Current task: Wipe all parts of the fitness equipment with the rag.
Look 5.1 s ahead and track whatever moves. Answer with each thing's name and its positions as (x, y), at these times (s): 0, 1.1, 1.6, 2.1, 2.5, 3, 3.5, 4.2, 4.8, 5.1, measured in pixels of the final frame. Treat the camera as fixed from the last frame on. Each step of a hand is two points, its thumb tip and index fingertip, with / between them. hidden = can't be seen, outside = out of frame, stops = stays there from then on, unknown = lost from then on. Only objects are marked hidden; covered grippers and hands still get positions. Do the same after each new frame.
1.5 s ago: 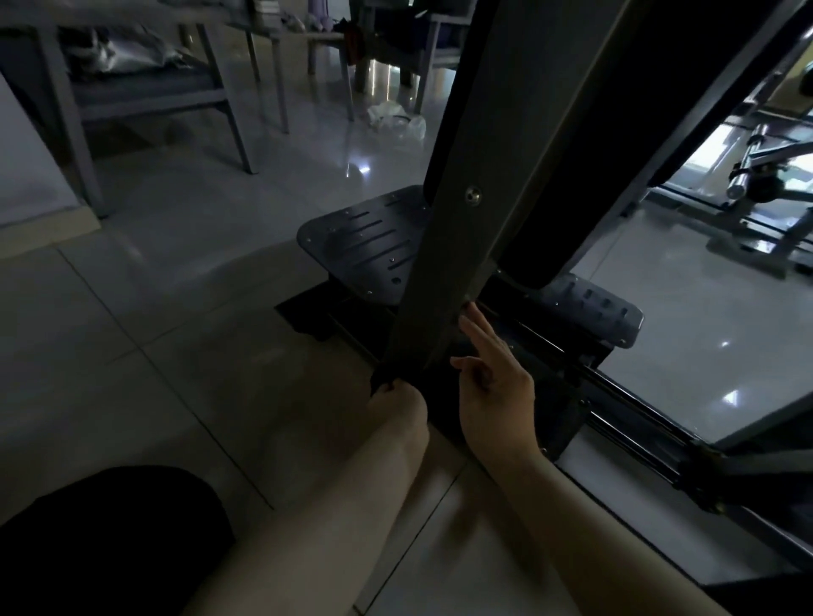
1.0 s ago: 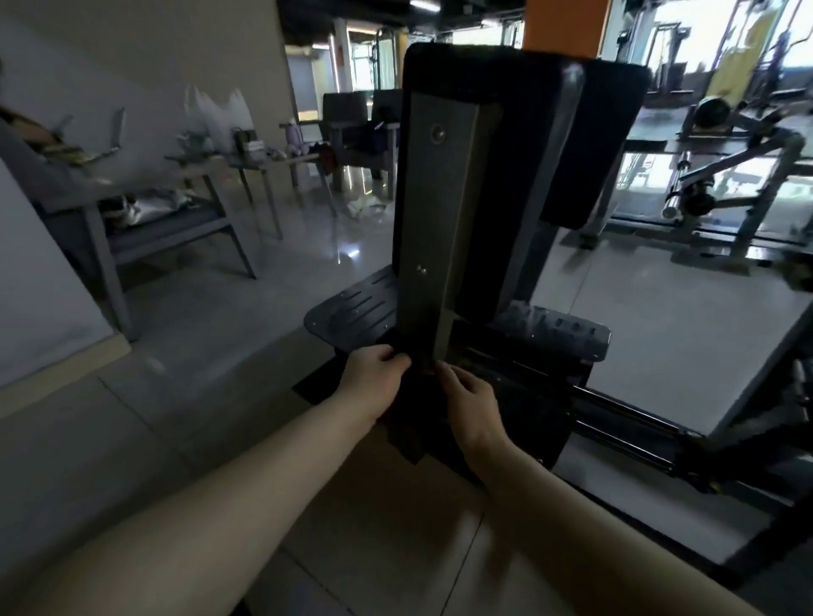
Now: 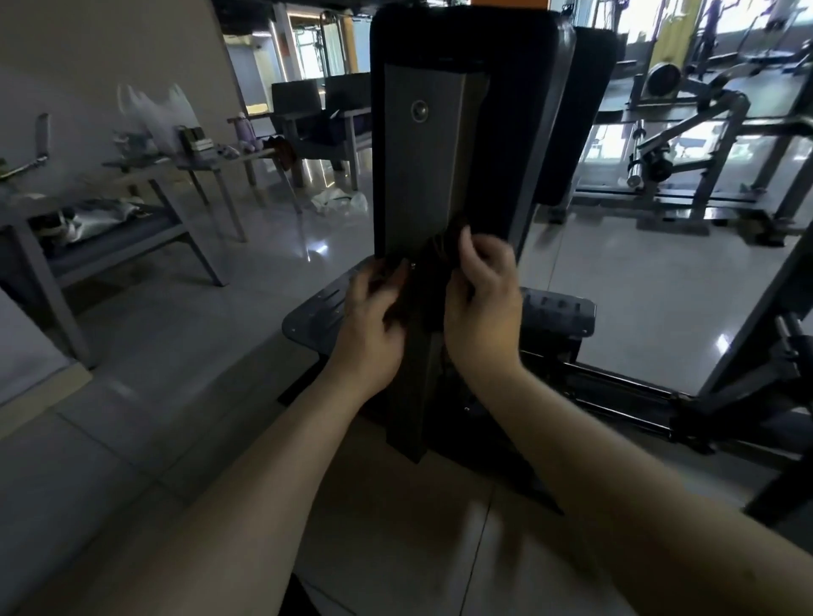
dark cleaning rag: (426, 279) (425, 395) (414, 401) (399, 460) (451, 378) (484, 326) (521, 342) (448, 243) (393, 233) (403, 255)
left hand: (402, 314)/(411, 260) (426, 313)/(394, 268) (427, 310)/(393, 266) (426, 315)/(398, 271) (423, 318)/(402, 267) (454, 311)/(446, 288) (473, 336)/(468, 339) (404, 235)/(398, 233) (382, 229)/(359, 201) (392, 240)/(373, 218)
right hand: (459, 277)/(464, 230) (414, 412)/(437, 375) (409, 409)/(428, 379) (413, 445)/(414, 443) (450, 388)/(445, 370) (484, 337)/(481, 320) (527, 367)/(522, 348) (469, 253)/(461, 228) (408, 239)/(396, 234) (423, 257)/(422, 247)

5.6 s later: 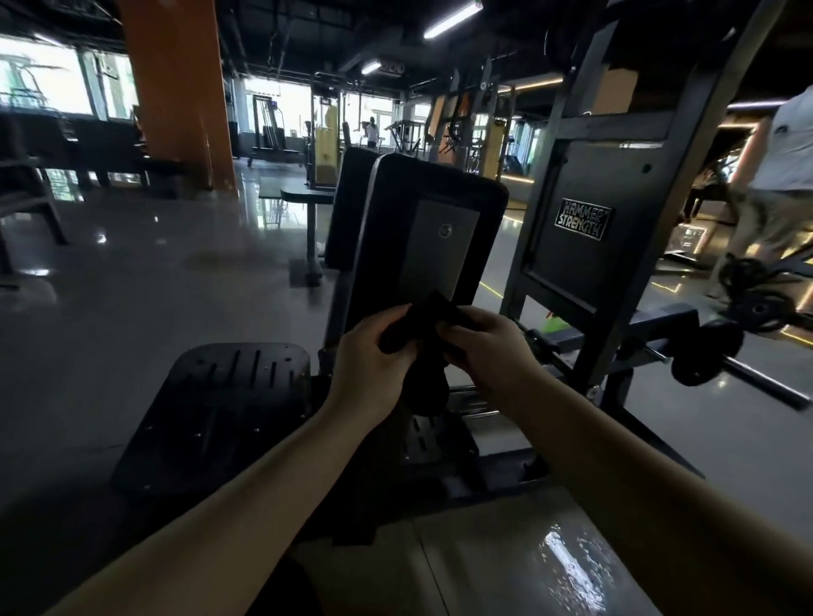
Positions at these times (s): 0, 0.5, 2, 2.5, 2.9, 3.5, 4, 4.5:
dark cleaning rag: (423, 345) (389, 346) (358, 470) (351, 520) (346, 580) (257, 600) (217, 572) (310, 547)
left hand: (421, 335)/(418, 304) (359, 311)/(362, 296) (366, 459)/(357, 460) (356, 510)/(337, 499) (345, 548)/(329, 541) (258, 539)/(267, 540) (214, 524)/(219, 513) (303, 508)/(289, 516)
right hand: (440, 332)/(431, 320) (426, 343)/(427, 335) (393, 451)/(379, 441) (389, 453)/(383, 440) (392, 459)/(384, 443) (252, 581)/(270, 547) (226, 541)/(224, 534) (309, 524)/(313, 515)

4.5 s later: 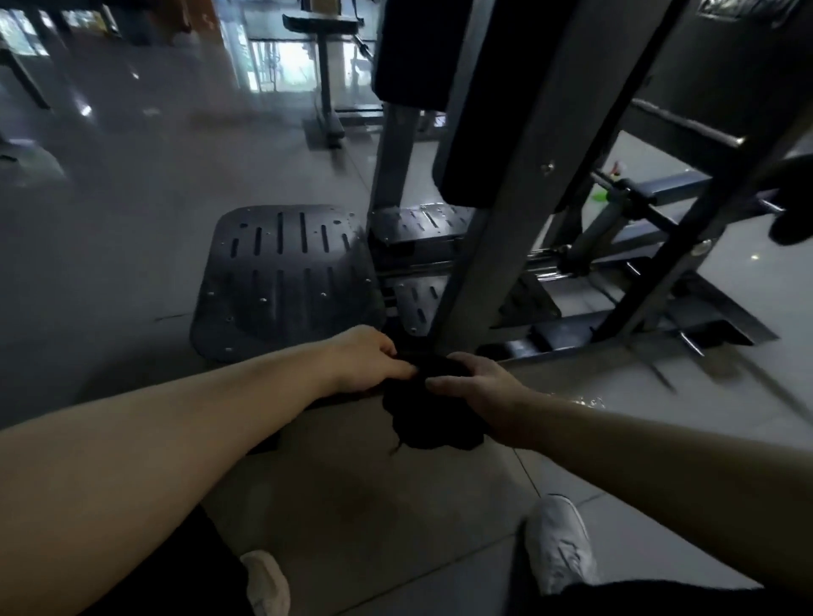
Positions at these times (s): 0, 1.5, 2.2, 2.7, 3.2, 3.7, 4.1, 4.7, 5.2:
dark cleaning rag: (429, 404) (604, 400) (541, 295) (526, 296) (514, 300) (513, 300) (438, 308) (528, 313) (578, 299)
left hand: (417, 369)/(402, 376) (589, 362)/(578, 354) (534, 337)/(518, 310) (528, 358)/(508, 325) (534, 357)/(506, 327) (537, 357)/(511, 325) (540, 353)/(509, 325) (538, 356)/(512, 319) (570, 309)/(551, 300)
right hand: (426, 383)/(426, 375) (602, 363)/(581, 376) (553, 315)/(535, 305) (535, 305)/(515, 295) (510, 297)/(488, 286) (512, 299)/(489, 293) (433, 296)/(411, 293) (536, 312)/(520, 308) (564, 278)/(559, 272)

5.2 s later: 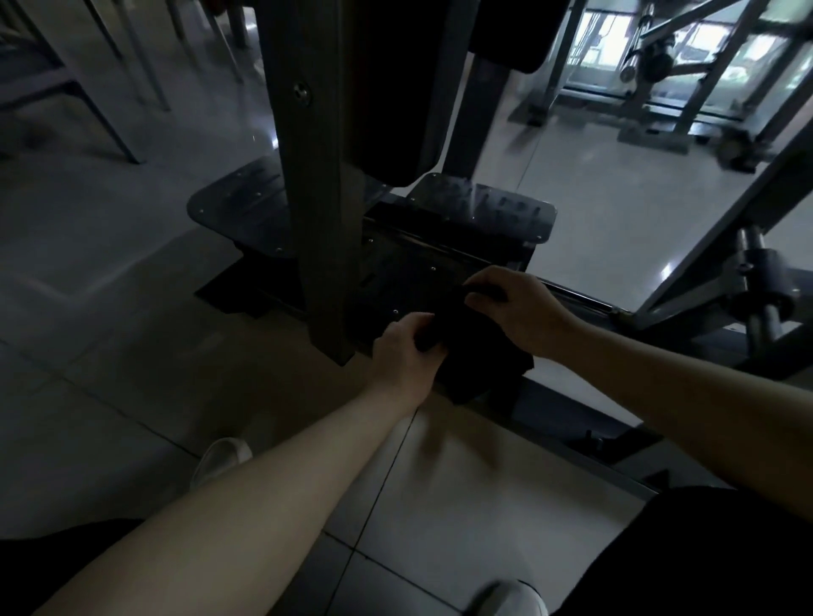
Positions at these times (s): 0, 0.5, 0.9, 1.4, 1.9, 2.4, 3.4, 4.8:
dark cleaning rag: (470, 337) (462, 324) (387, 274) (398, 281) (379, 305) (472, 343) (419, 294) (428, 320)
left hand: (448, 339)/(440, 318) (411, 357)/(406, 314) (405, 359)/(407, 321) (404, 363)/(405, 323) (403, 379)/(401, 324) (415, 355)/(393, 321) (408, 363)/(398, 321) (434, 339)/(396, 322)
right hand: (464, 300)/(460, 288) (441, 333)/(441, 298) (379, 266)/(373, 245) (411, 255)/(391, 241) (377, 296)/(353, 289) (492, 346)/(458, 331) (422, 279)/(390, 267) (426, 311)/(401, 309)

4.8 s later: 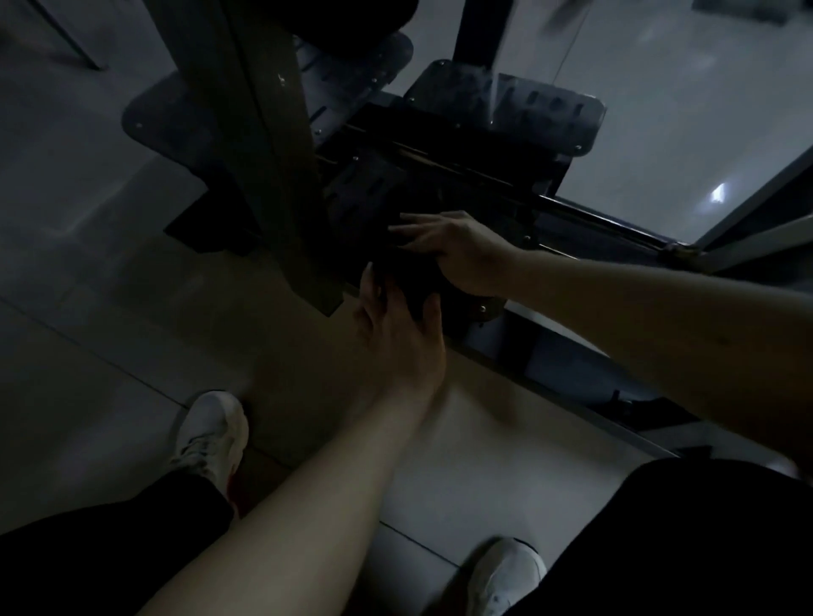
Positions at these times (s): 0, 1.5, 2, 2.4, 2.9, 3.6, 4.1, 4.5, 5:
dark cleaning rag: (426, 264) (473, 268) (437, 260) (346, 179) (373, 185) (451, 283) (449, 323) (327, 329) (244, 369)
left hand: (430, 291)/(384, 269) (487, 300)/(491, 268) (453, 290)/(451, 255) (361, 191)/(350, 162) (393, 186)/(381, 163) (459, 317)/(467, 291) (441, 312)/(463, 307) (322, 280)/(345, 286) (218, 326)/(244, 306)
right hand: (423, 254)/(391, 252) (532, 265)/(513, 238) (525, 268)/(505, 246) (520, 271)/(503, 250) (521, 271)/(502, 250) (529, 278)/(506, 245) (496, 301)/(472, 282) (350, 361)/(345, 315) (271, 380)/(280, 355)

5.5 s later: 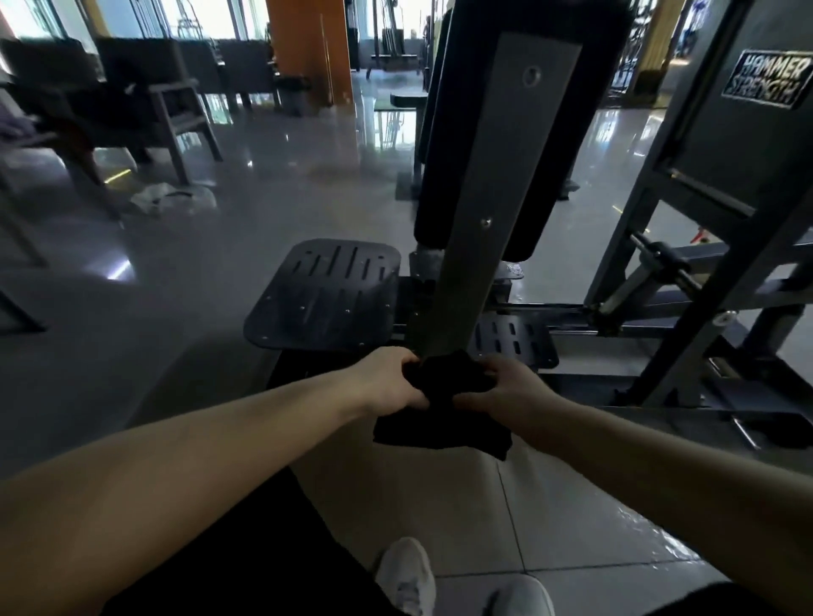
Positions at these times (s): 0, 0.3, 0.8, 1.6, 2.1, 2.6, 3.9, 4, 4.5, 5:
dark cleaning rag: (442, 405) (397, 394) (368, 414) (327, 432) (338, 383) (192, 82) outside outside outside outside
left hand: (432, 406)/(429, 371) (379, 382)/(379, 358) (348, 390)/(356, 375) (322, 403)/(344, 385) (335, 373)/(347, 355) (168, 74)/(202, 97) outside outside outside (469, 2)/(483, 19)
right hand: (449, 404)/(462, 372) (421, 383)/(423, 366) (387, 406)/(385, 381) (328, 426)/(338, 425) (336, 360)/(345, 381) (186, 37)/(231, 88) outside outside outside outside

